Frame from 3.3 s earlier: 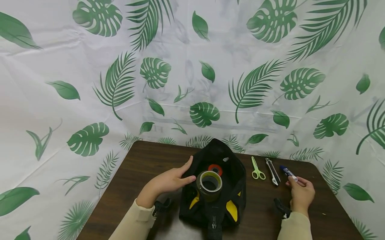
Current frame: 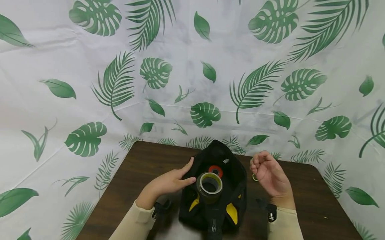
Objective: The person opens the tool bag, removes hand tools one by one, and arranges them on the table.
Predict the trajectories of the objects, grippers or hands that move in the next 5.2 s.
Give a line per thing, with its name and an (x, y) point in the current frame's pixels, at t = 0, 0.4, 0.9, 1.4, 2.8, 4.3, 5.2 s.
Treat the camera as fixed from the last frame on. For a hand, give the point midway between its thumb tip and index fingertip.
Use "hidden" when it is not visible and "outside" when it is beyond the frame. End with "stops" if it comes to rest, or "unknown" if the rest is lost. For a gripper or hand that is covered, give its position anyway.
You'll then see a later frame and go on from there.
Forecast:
white tape roll with yellow core: (211, 183) (211, 183) (211, 183) (211, 183) (210, 183) (220, 166) (296, 156)
right hand: (265, 159) (233, 173) (215, 174) (206, 169) (211, 181) (224, 165) (302, 158)

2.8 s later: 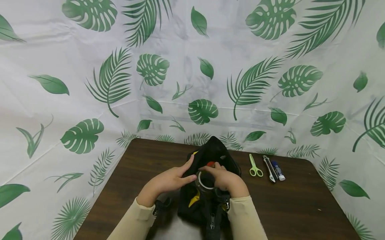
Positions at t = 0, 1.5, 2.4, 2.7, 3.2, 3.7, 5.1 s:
white tape roll with yellow core: (208, 179) (218, 162) (293, 151) (304, 159) (302, 173) (299, 179) (295, 175)
right hand: (209, 177) (222, 161) (298, 153) (310, 162) (307, 174) (305, 179) (314, 175)

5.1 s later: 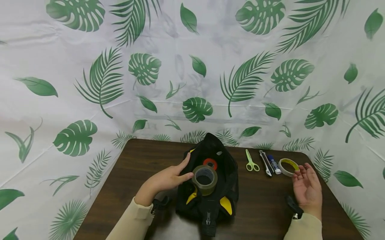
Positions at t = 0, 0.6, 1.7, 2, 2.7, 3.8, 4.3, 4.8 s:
right hand: (308, 167) (290, 164) (202, 143) (203, 146) (206, 160) (211, 174) (212, 173) (211, 170)

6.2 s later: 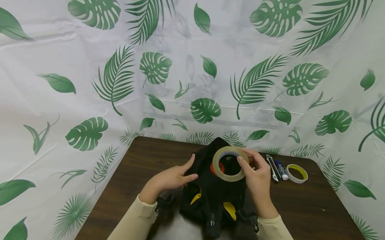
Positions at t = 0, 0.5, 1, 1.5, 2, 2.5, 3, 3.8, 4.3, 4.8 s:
wide clear packing tape roll: (230, 164) (256, 169) (281, 181) (291, 191) (298, 196) (306, 197) stops
right hand: (242, 153) (272, 163) (297, 179) (307, 190) (313, 193) (321, 196) (320, 196) (324, 194) (307, 188) (282, 172)

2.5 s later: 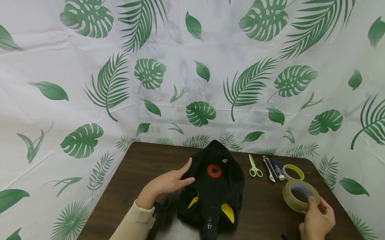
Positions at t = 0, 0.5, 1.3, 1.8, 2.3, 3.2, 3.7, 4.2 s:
right hand: (316, 194) (315, 194) (319, 192) (301, 186) (275, 171) (205, 162) (206, 167) (208, 168)

